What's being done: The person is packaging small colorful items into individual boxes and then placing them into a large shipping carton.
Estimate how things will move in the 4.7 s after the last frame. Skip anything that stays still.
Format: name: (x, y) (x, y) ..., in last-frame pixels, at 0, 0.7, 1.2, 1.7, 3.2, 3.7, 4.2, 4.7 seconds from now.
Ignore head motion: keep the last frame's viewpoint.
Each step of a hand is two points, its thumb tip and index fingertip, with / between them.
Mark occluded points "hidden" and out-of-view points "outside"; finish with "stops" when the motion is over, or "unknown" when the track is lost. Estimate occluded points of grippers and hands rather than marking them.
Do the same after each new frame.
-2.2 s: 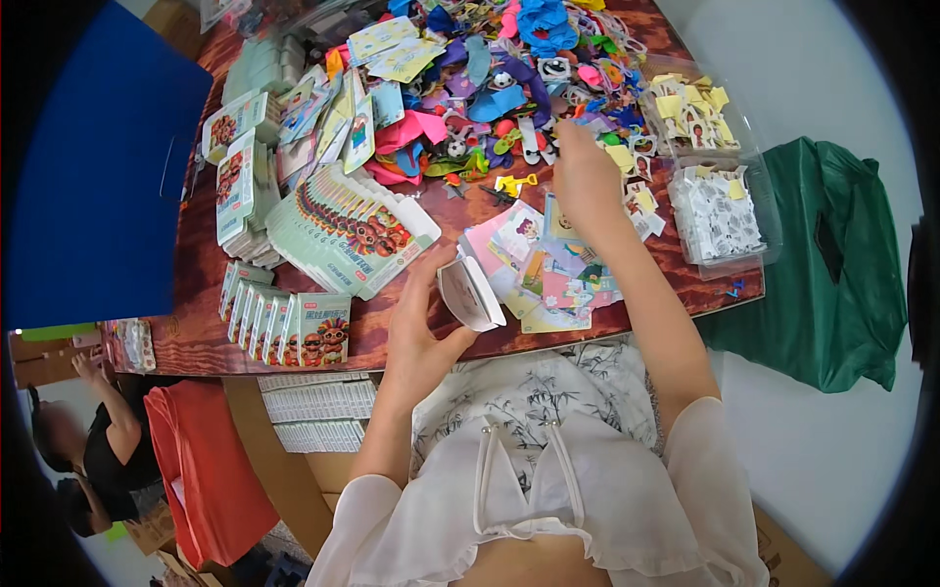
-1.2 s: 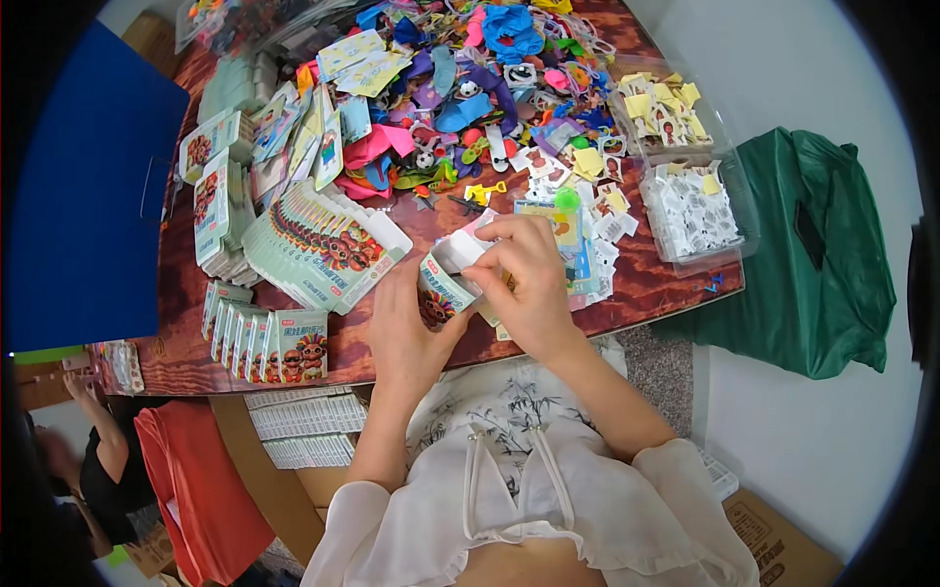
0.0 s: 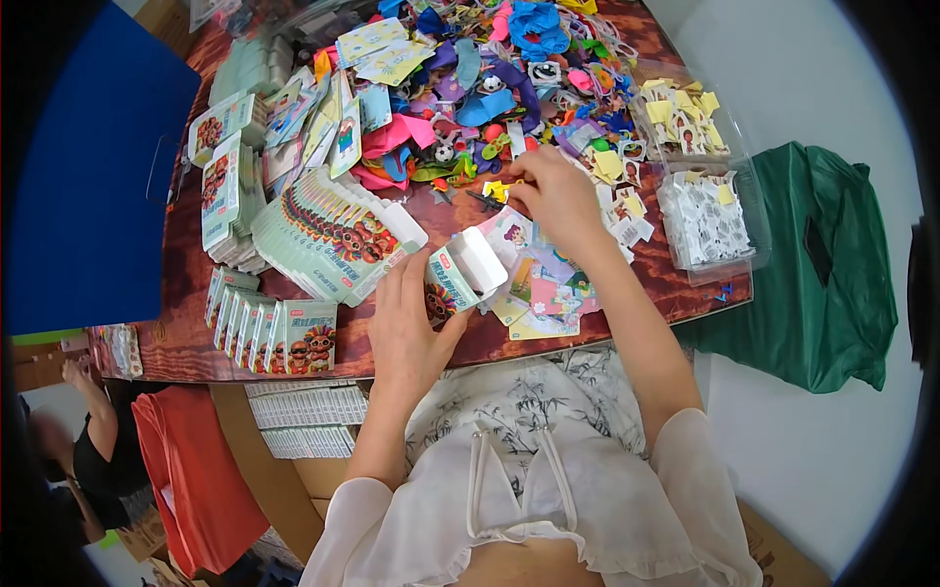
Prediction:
small printed green box: (463, 274) (448, 280) (448, 279) (472, 291) (477, 298) (465, 302) (461, 301) (453, 284)
small white sticker: hidden hidden hidden (634, 243) (648, 226) (492, 267) hidden hidden
left hand: (462, 310)/(423, 251) (466, 310)/(428, 253) (461, 310)/(416, 254) (481, 325)/(441, 264) (480, 332)/(450, 272) (478, 329)/(445, 276) (474, 326)/(437, 271) (480, 316)/(423, 267)
right hand: (518, 190)/(527, 183) (475, 267)/(476, 260) (620, 233)/(632, 206) (632, 245)/(636, 242) (632, 215)/(630, 218) (497, 287)/(501, 273) (494, 285)/(480, 262) (492, 286)/(491, 270)

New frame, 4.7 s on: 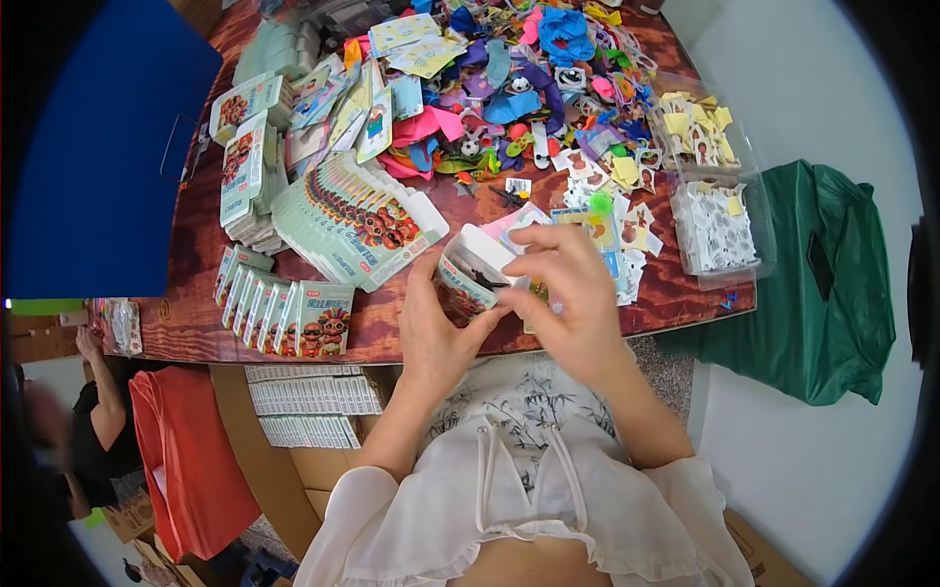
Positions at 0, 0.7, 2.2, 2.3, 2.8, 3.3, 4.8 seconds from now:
small printed green box: (473, 274) (508, 317) (434, 335) (391, 342) (333, 332) (331, 343) (379, 476)
row of small printed green boxes: (282, 311) (282, 311) (282, 311) (282, 311) (278, 296) (264, 311) (336, 471)
left hand: (496, 309)/(443, 258) (494, 322)/(476, 268) (388, 351)/(354, 300) (272, 333)/(244, 305) (240, 260)/(235, 256) (254, 316)/(234, 287) (314, 477)/(324, 469)
right hand: (514, 278)/(514, 261) (538, 280)/(532, 276) (464, 328)/(429, 298) (423, 334)/(394, 308) (363, 313)/(311, 299) (336, 313)/(278, 323) (371, 462)/(338, 476)

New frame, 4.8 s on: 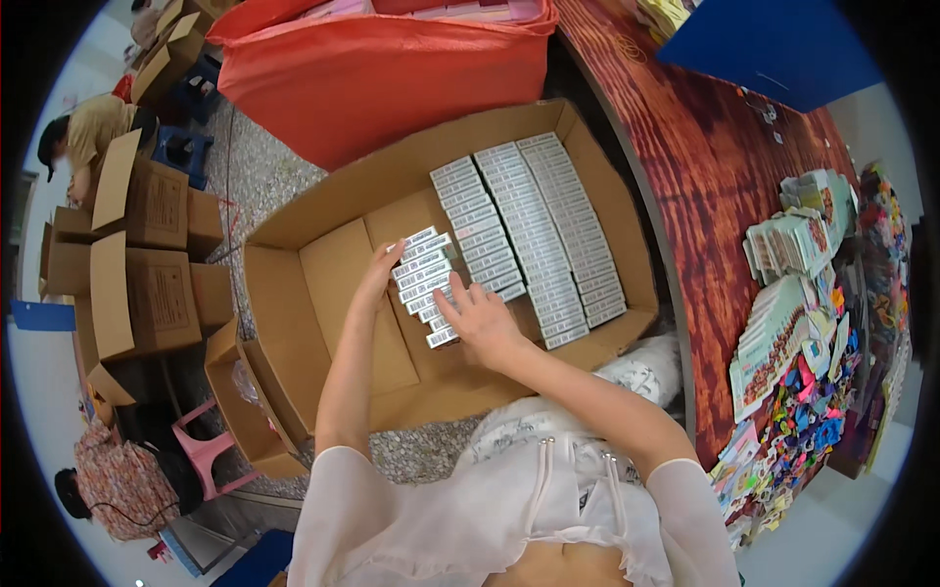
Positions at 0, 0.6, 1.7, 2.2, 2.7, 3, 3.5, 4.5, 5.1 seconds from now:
small printed green box: (444, 336) (413, 280) (410, 292) (415, 298) (439, 377) (458, 385) (500, 365) hidden (506, 347)
row of small printed green boxes: (425, 274) (415, 224) (410, 245) (416, 253) (440, 338) (455, 353) (494, 336) (502, 320) (508, 325)
left hand: (399, 240)/(407, 248) (389, 200)/(382, 205) (378, 265)/(395, 260) (398, 244)/(404, 247) (416, 314)/(425, 321) (437, 328)/(451, 341) (479, 314)/(492, 331) (474, 309)/(472, 313) (476, 297)/(489, 297)
right hand: (469, 329)/(440, 291) (432, 267)/(414, 234) (420, 287)/(394, 258) (431, 294)/(399, 265) (456, 369)/(419, 332) (474, 384)/(441, 347) (508, 368)/(487, 337) (504, 360)/(495, 349) (516, 375)/(518, 377)

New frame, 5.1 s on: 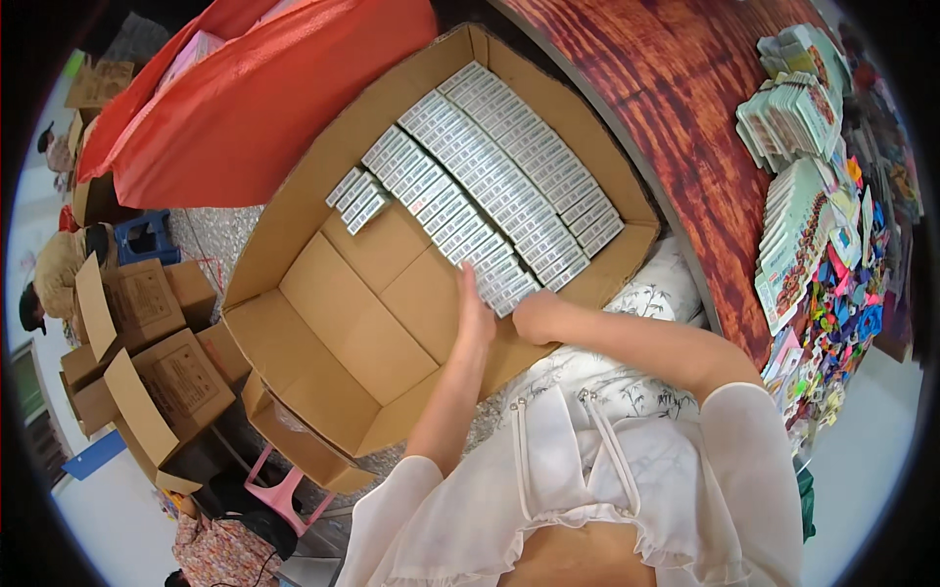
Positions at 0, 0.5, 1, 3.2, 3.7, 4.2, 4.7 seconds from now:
left hand: (460, 262)/(476, 255) (432, 213)/(430, 205) (402, 224)/(410, 214) (472, 265)/(479, 259) (482, 257)/(469, 250) (392, 221)/(355, 211) (362, 226)/(355, 189)
right hand: (528, 328)/(532, 328) (521, 316)/(524, 309) (525, 311)/(528, 308) (525, 308)/(518, 302) (515, 300)/(503, 281) (523, 299)/(512, 287) (536, 301)/(531, 300)

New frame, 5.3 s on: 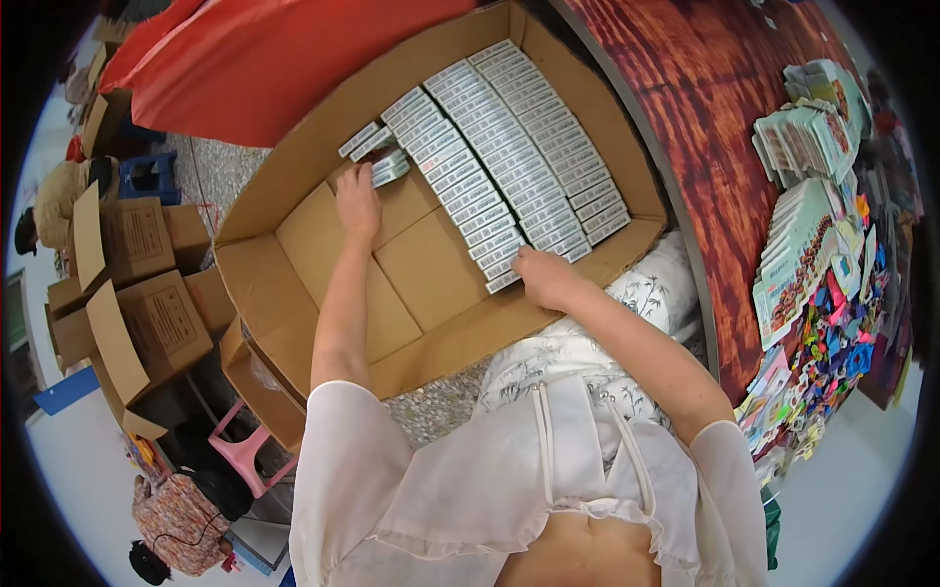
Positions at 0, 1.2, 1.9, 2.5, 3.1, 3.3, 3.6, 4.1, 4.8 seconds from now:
small printed green box: (502, 280) (502, 275) (502, 275) (505, 268) (503, 258) (505, 262) hidden hidden hidden
pair of small barcoded boxes: (389, 167) (381, 160) (384, 168) (475, 299) (507, 281) (507, 285) (523, 267) stops
left hand: (369, 186)/(369, 162) (377, 180)/(370, 153) (372, 191)/(367, 164) (457, 316)/(459, 295) (494, 302)/(489, 272) (489, 284)/(476, 266) (500, 240)/(500, 244) (470, 212)/(486, 209) (529, 269)/(513, 256)
right hand: (534, 281)/(525, 277) (524, 325)/(529, 314) (506, 308)/(511, 281) (526, 283)/(522, 279) (530, 268)/(529, 268) (551, 252)/(547, 255) (590, 201)/(589, 192) (567, 201)/(571, 181) (603, 182)/(615, 160)

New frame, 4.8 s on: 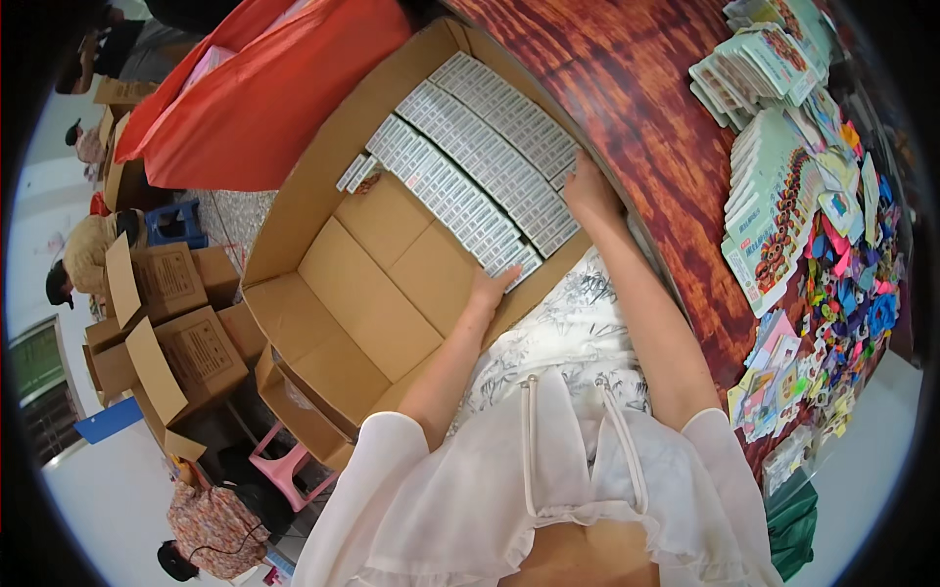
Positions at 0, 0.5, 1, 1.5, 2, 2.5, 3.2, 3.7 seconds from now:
left hand: (519, 268)/(505, 258) (504, 238)/(505, 240) (491, 247)/(496, 253) (481, 264)/(482, 266) (475, 269)/(478, 268) (483, 259)/(489, 263) (494, 249)/(488, 241) (438, 192)/(431, 191)
right hand: (568, 171)/(579, 147) (568, 169)/(582, 149) (570, 150)/(578, 132) (563, 165)/(563, 155) (562, 172)/(560, 162) (554, 176)/(553, 167) (531, 251)/(531, 249) (590, 164)/(594, 146)

